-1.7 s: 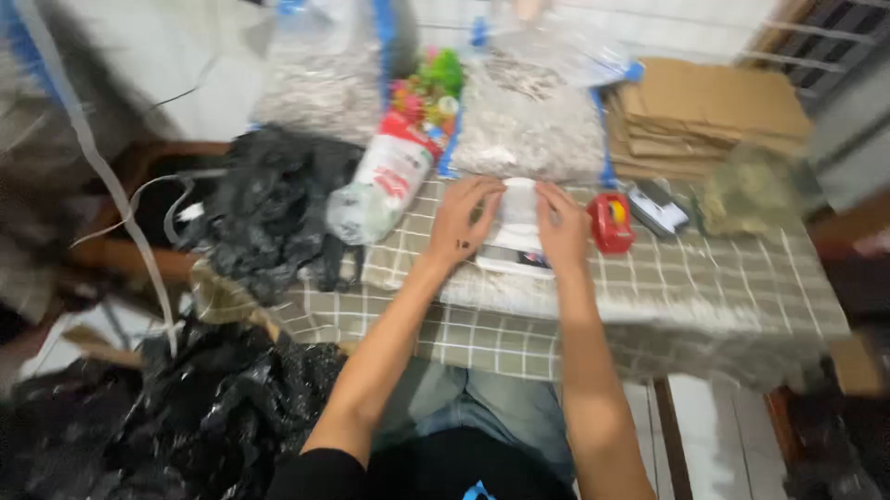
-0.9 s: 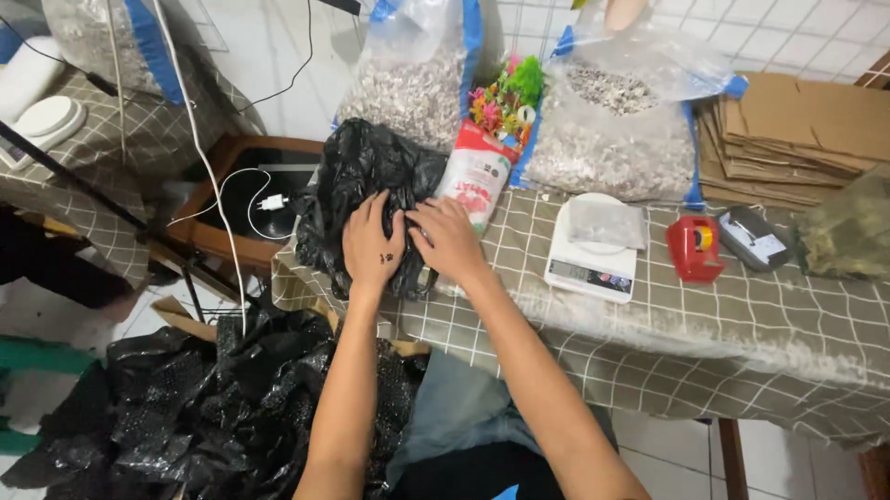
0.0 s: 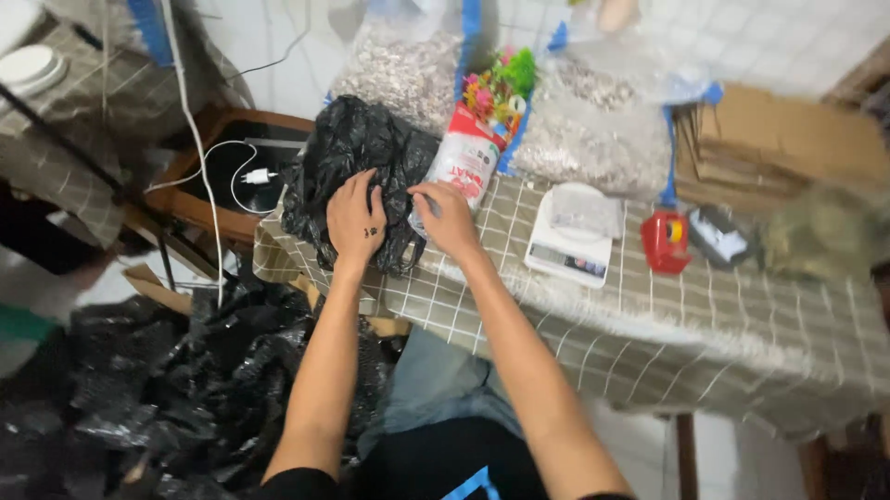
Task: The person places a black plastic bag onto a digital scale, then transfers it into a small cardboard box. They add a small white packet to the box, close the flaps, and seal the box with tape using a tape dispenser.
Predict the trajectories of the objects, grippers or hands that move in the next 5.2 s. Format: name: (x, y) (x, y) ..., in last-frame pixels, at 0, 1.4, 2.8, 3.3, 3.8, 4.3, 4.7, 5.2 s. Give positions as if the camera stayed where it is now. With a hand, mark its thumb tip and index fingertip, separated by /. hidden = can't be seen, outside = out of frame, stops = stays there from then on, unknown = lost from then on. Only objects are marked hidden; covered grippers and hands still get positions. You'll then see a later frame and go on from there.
black plastic bag: hidden (464, 162) (578, 207) (591, 228) (592, 228) (601, 209) (603, 206) (586, 188)
left hand: (377, 188)/(375, 172) (448, 203)/(455, 184) (509, 181)/(518, 177) (582, 224)/(594, 191) (557, 192)/(556, 162) (584, 214)/(599, 214) (563, 198)/(574, 198) (562, 196)/(553, 182)
right hand: (417, 197)/(409, 192) (464, 181)/(455, 190) (682, 214)/(691, 198) (620, 203)/(622, 212) (660, 207)/(661, 215) (610, 206)/(673, 194) (619, 224)/(641, 200) (595, 229)/(626, 180)

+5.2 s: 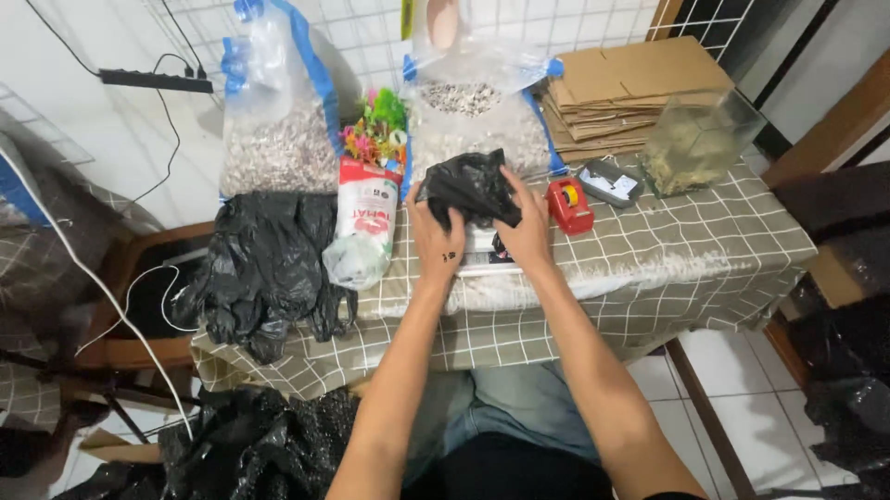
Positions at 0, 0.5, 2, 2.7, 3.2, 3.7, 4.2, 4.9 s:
black plastic bag: (470, 189) (475, 199) (470, 231) (462, 230) (439, 235) (441, 242) (468, 249) (472, 220)
left hand: (451, 204)/(438, 194) (441, 216)/(436, 192) (435, 253)/(406, 214) (432, 232)/(435, 217) (412, 234)/(411, 228) (423, 253)/(407, 223) (449, 249)/(426, 211) (428, 231)/(420, 209)
right hand: (496, 220)/(501, 171) (511, 208)/(509, 195) (513, 201)/(510, 197) (496, 210)/(490, 196) (454, 222)/(460, 183) (467, 228)/(466, 201) (491, 221)/(490, 198) (517, 200)/(530, 171)

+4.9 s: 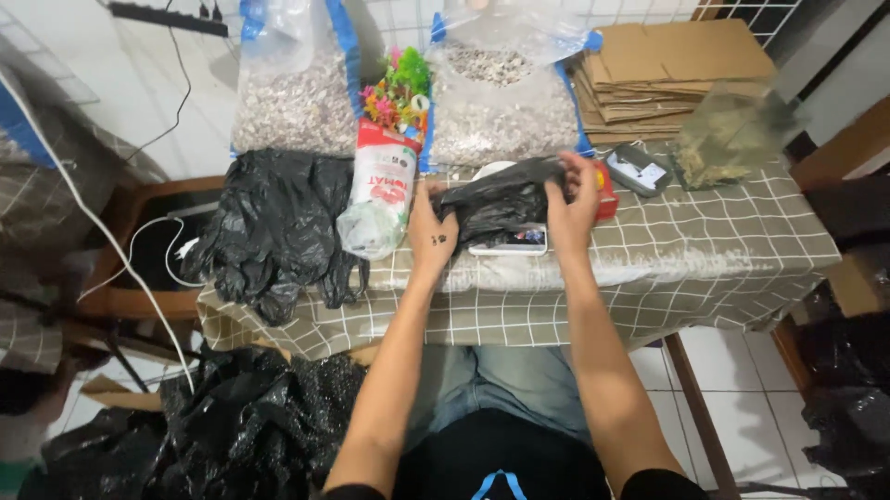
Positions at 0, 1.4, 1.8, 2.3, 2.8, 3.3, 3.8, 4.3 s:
black plastic bag: (496, 201) (475, 186) (472, 176) (493, 235) (500, 222) (500, 219) (504, 192) (506, 199)
small white packet: hidden (525, 201) (543, 189) (495, 198) (490, 200) (498, 204) (489, 204) (486, 204)
left hand: (449, 209)/(443, 185) (423, 202)/(436, 186) (442, 196)/(428, 170) (464, 213)/(466, 186) (448, 197)/(461, 175) (481, 212)/(484, 191) (476, 219)/(482, 199) (475, 215)/(477, 195)
right hand: (546, 184)/(562, 155) (526, 185)/(544, 181) (569, 184)/(580, 182) (510, 173)/(515, 160) (499, 189)/(507, 180) (527, 196)/(540, 173) (526, 170)/(523, 119) (503, 250)/(518, 207)

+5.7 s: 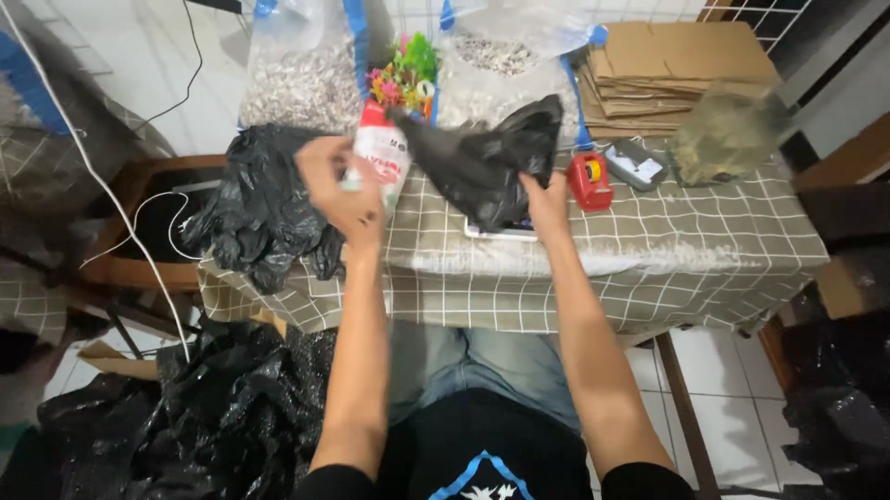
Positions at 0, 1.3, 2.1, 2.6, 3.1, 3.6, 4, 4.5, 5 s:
black plastic bag: (487, 164) (478, 214) (480, 170) (507, 147) (459, 151) (430, 173) (458, 178) (448, 165) (445, 177)
left hand: (356, 155)/(353, 138) (500, 165)/(486, 161) (399, 138)/(387, 131) (488, 178)/(479, 176) (441, 186)/(460, 190) (440, 206)/(450, 200) (459, 184)/(433, 159) (436, 190)/(452, 184) (443, 193)/(464, 198)
right hand: (523, 172)/(532, 173) (498, 196)/(509, 194) (543, 165)/(547, 156) (561, 155)/(568, 151) (498, 175)/(509, 175) (518, 165)/(495, 159) (472, 219)/(470, 212) (505, 166)/(512, 158) (503, 175)/(504, 177)

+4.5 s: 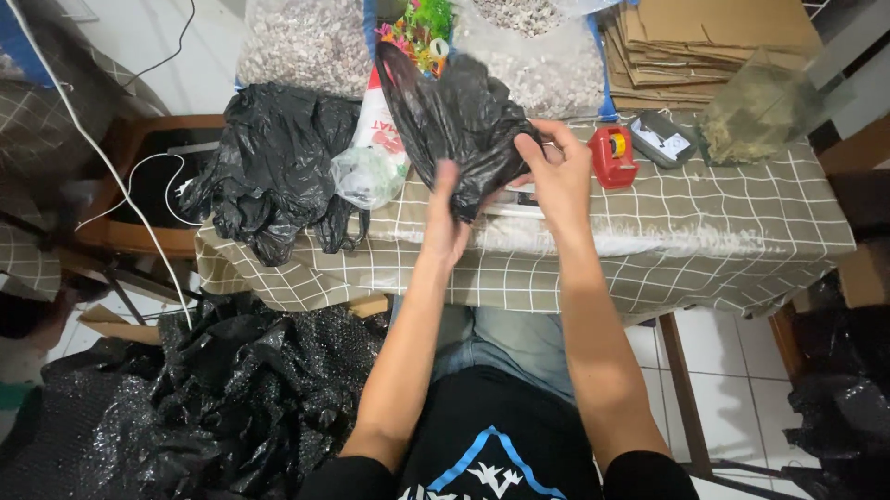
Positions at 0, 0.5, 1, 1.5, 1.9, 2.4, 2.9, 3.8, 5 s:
black plastic bag: (459, 132) (456, 144) (471, 130) (487, 109) (469, 97) (517, 100) (508, 109) (495, 98) (516, 120)
left hand: (446, 159)/(462, 153) (453, 163)/(475, 168) (449, 167)/(479, 167) (454, 141)/(447, 148) (457, 140)/(439, 133) (502, 148)/(477, 134) (490, 158)/(482, 141) (474, 157)/(472, 153) (506, 170)/(487, 154)
right hand: (522, 135)/(529, 125) (520, 144)/(520, 147) (528, 103)/(528, 100) (542, 121)/(555, 102) (497, 145)/(533, 102) (532, 135)/(543, 120) (531, 135)/(529, 130) (523, 139)/(519, 131) (514, 148)/(524, 124)

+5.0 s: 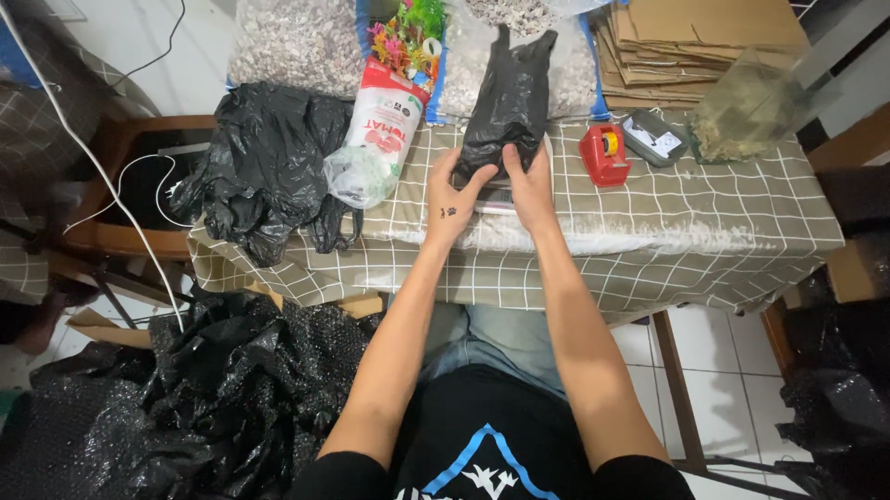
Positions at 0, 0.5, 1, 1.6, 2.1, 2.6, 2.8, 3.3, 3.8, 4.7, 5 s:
black plastic bag: (506, 118) (500, 123) (495, 129) (494, 126) (479, 122) (445, 103) (452, 105) (477, 113) (474, 109) (492, 121) (484, 121)
left hand: (497, 167)/(478, 151) (497, 178)/(485, 161) (493, 171)/(491, 169) (492, 166)/(487, 161) (502, 155)/(498, 158) (466, 121)/(469, 141) (486, 126)/(484, 146) (492, 131)/(493, 147) (484, 141)/(473, 140) (469, 148)/(472, 141) (477, 152)/(472, 154)
right hand: (505, 146)/(515, 122) (508, 145)/(510, 127) (502, 140)/(496, 144) (502, 144)/(502, 127) (499, 148)/(491, 133) (497, 149)/(502, 128) (510, 151)/(513, 128) (515, 158)/(522, 133) (486, 168)/(502, 130) (508, 150)/(509, 163) (505, 151)/(511, 164)

